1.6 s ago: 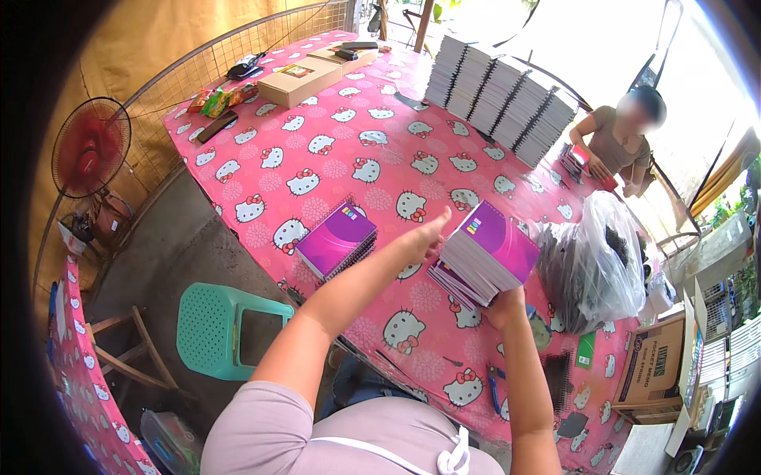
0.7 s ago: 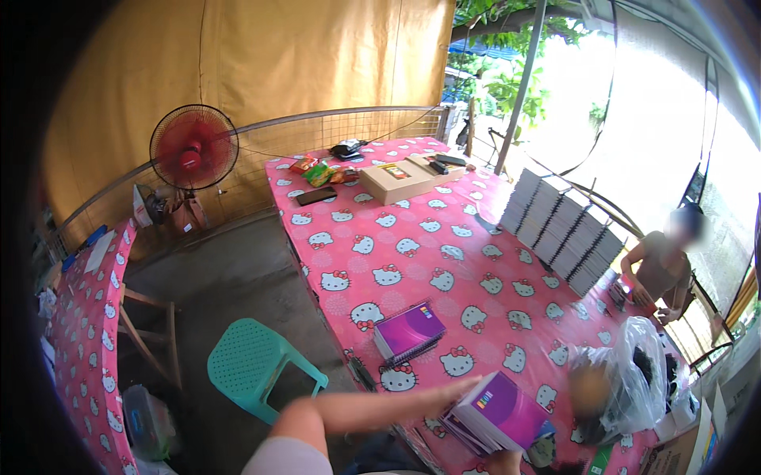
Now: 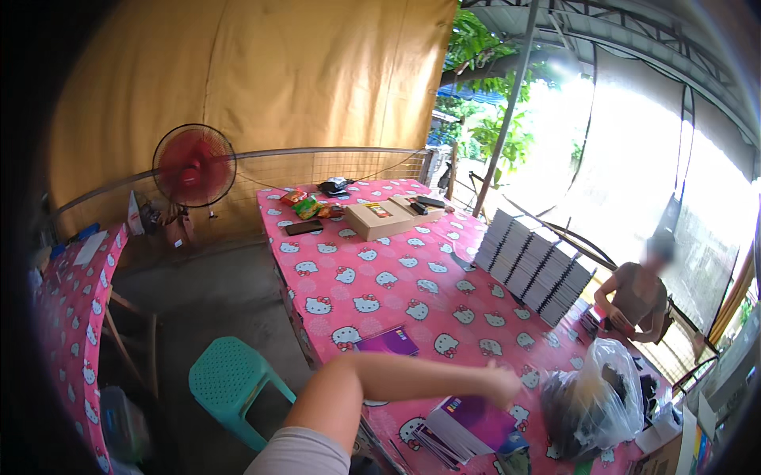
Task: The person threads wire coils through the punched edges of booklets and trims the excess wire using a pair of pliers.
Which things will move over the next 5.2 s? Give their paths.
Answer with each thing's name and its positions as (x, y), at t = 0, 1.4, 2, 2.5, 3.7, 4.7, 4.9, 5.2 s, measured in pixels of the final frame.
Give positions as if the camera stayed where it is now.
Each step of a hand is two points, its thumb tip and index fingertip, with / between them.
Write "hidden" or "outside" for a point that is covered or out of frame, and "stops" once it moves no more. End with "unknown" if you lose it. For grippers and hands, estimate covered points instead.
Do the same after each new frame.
blue slipper: (514, 454) (514, 454) (514, 454) (514, 454) (547, 407) (532, 390) (525, 382) (516, 445)
purple booklet: (476, 418) (500, 415) (497, 415) (497, 413) (499, 419) (493, 413) (496, 415) (499, 417)
black wire coil: hidden (540, 428) (533, 426) (528, 419) (540, 434) (514, 414) (508, 410) (514, 402)
left hand: (511, 407)/(510, 389) (514, 418)/(515, 408) (511, 416)/(513, 409) (508, 417)/(514, 400) (505, 422)/(509, 403) (481, 394)/(487, 378) (472, 394)/(479, 379) (488, 396)/(490, 384)
right hand: outside (536, 433)/(538, 418) (524, 424)/(534, 415) (517, 420)/(529, 415) (556, 418)/(560, 402) (532, 408)/(538, 382) (526, 402)/(533, 380) (519, 451)/(525, 442)

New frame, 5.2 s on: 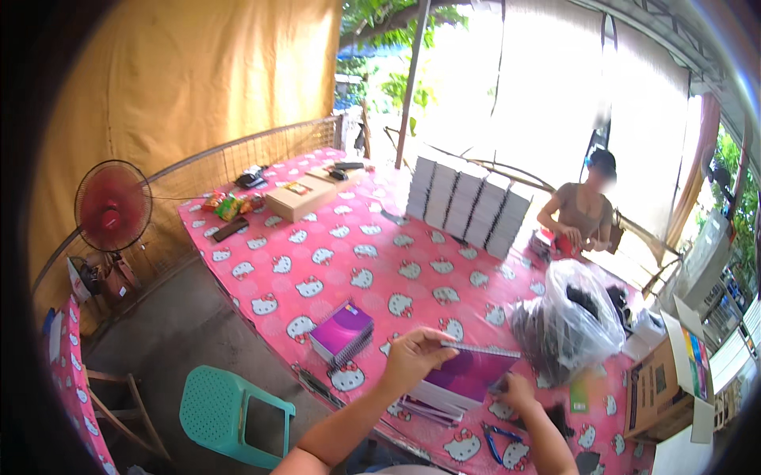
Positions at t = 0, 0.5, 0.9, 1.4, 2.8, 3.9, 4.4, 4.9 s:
blue-handled pliers: (496, 439) (496, 439) (496, 439) (486, 434) (471, 434) (488, 433) stops
purple booklet: (470, 368) (437, 340) (437, 319) (440, 362) (330, 325) stops
purple booklet: hidden (464, 375) (464, 375) (464, 375) (464, 375) (468, 369) (482, 361) (491, 361)
black wire coil: (479, 349) (439, 321) (447, 318) (461, 370) (344, 339) stops
black wire coil: hidden hidden hidden hidden hidden (545, 415) (526, 398) (513, 380)
left hand: (451, 350)/(449, 337) (411, 333)/(398, 327) (440, 352)/(428, 347) (450, 397)/(449, 387) (304, 320)/(299, 321) (463, 358)/(465, 348) (463, 358)/(468, 345) (463, 361)/(473, 348)
right hand: (504, 388)/(507, 377) (436, 37)/(444, 33) (517, 175)/(512, 130) (480, 449)/(498, 428) (465, 448)/(478, 433) (542, 411)/(546, 405) (520, 407)/(525, 388) (498, 401)/(499, 376)

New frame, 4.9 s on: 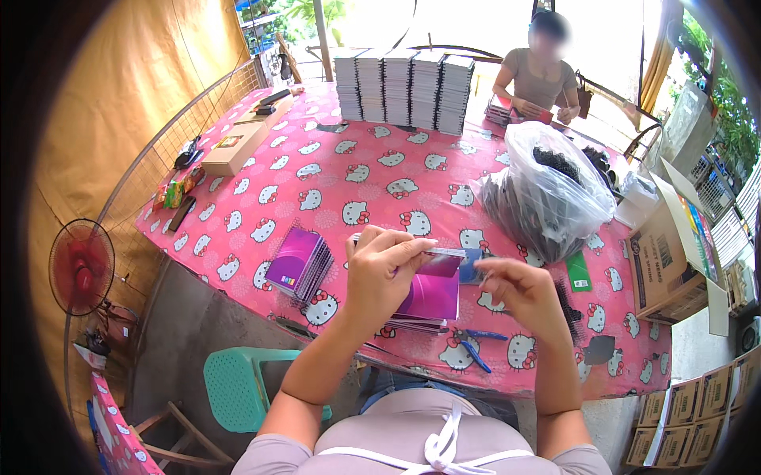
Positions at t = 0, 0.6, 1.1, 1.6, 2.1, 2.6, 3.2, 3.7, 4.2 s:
blue slipper: (473, 267) (473, 267) (473, 267) (473, 267) (473, 267) (473, 267) (496, 272) (483, 238) (456, 213)
purple booklet: (426, 260) (425, 259) (428, 261) (424, 260) (417, 291) (417, 288) (430, 288) (425, 290) (416, 270)
black wire coil: (490, 272) (471, 257) (480, 258) (466, 252) (453, 247) (460, 263) (462, 255) (452, 257) (435, 255)
left hand: (422, 260)/(427, 241) (419, 258)/(424, 241) (435, 258)/(426, 246) (434, 259)/(430, 245) (443, 254)/(440, 241) (434, 266)/(430, 247) (444, 265)/(438, 244) (444, 265)/(429, 246) (422, 260)/(410, 226)
right hand: (477, 300)/(472, 269) (442, 326)/(439, 313) (475, 264)/(469, 249) (464, 260)/(466, 239) (458, 251)/(467, 244) (460, 226)/(456, 223) (494, 279)/(495, 265) (490, 246)/(492, 234) (485, 230)/(476, 208)

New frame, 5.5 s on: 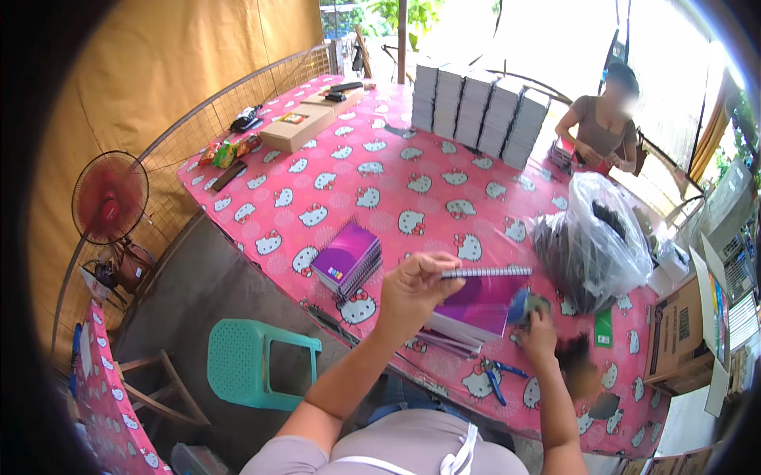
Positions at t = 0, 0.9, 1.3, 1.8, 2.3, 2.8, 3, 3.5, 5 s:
purple booklet: (482, 291) (481, 302) (386, 223) (338, 250) stops
black wire coil: (486, 272) (497, 317) (387, 210) (359, 269) hidden hidden hidden hidden hidden
black wire coil: hidden hidden hidden hidden hidden (569, 351) (556, 324) (535, 316) (509, 307)
left hand: (458, 286)/(449, 268) (478, 343)/(483, 333) (351, 216)/(350, 211) (378, 233)/(379, 231) (392, 212)/(389, 213) (492, 284)/(492, 273) (491, 292)/(493, 281) (499, 310)/(496, 298) (495, 312)/(495, 293)
right hand: (520, 330)/(533, 311) (501, 381)/(505, 358) (494, 385)/(508, 365) (555, 363)/(570, 357) (563, 367)/(569, 362) (564, 346)/(568, 337) (549, 331)/(553, 317) (528, 322)/(530, 307) (525, 329)/(532, 312)

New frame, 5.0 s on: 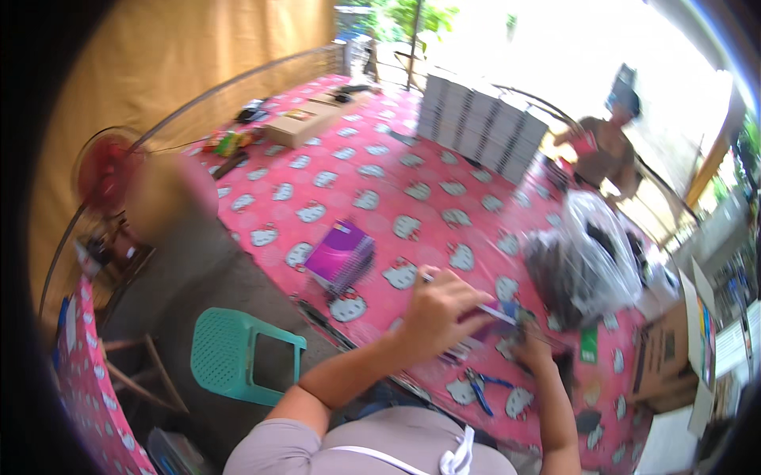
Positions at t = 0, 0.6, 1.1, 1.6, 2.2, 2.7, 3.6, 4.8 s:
blue slipper: (515, 321) (573, 313) (511, 276) (500, 267) (519, 327) stops
purple booklet: (476, 313) (477, 316) (472, 310) (475, 312) (480, 305) (478, 309) (347, 246) (345, 246)
purple booklet: hidden hidden hidden (443, 292) (443, 292) (443, 292) (443, 292) (484, 310)
black wire coil: (504, 317) (508, 321) (487, 304) (484, 299) (494, 321) (494, 325) (360, 258) (363, 259)
left hand: (490, 321)/(491, 302) (492, 321)/(485, 297) (470, 300)/(465, 272) (445, 296)/(446, 267) (465, 342)/(472, 338) (461, 342)/(468, 338) (316, 243)/(319, 237) (493, 307)/(491, 298)
right hand: (514, 343)/(523, 327) (548, 302)/(550, 284) (528, 293)/(532, 272) (522, 287)/(527, 268) (482, 397)/(498, 382) (491, 381)/(472, 378) (513, 332)/(528, 319) (551, 368)/(560, 365)

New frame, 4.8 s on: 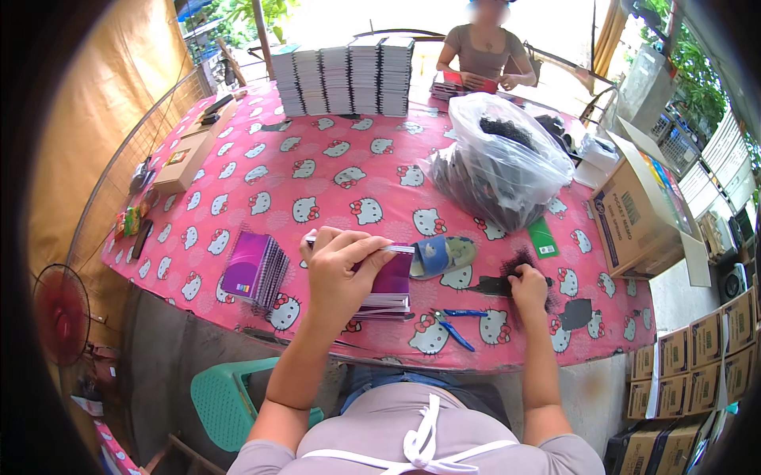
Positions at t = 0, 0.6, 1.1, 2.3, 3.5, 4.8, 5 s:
blue slipper: (442, 254) (442, 254) hidden hidden (407, 201) hidden hidden
purple booklet: (380, 261) (379, 260) (389, 270) (336, 262) (371, 258) (391, 317) (362, 333)
black wire coil: (518, 272) (441, 252) (427, 252) hidden (397, 241) (410, 298) (364, 318)
left hand: (390, 253)/(384, 245) (398, 258)/(386, 244) (403, 258)/(397, 245) (403, 254)/(388, 234) (359, 246)/(341, 224) (396, 307)/(391, 284) (373, 328)/(366, 300)
right hand: (510, 276)/(518, 269) (427, 258)/(424, 238) (422, 255)/(424, 243) (458, 228)/(460, 221) (427, 215)/(420, 193) (401, 305)/(407, 276) (370, 324)/(377, 300)

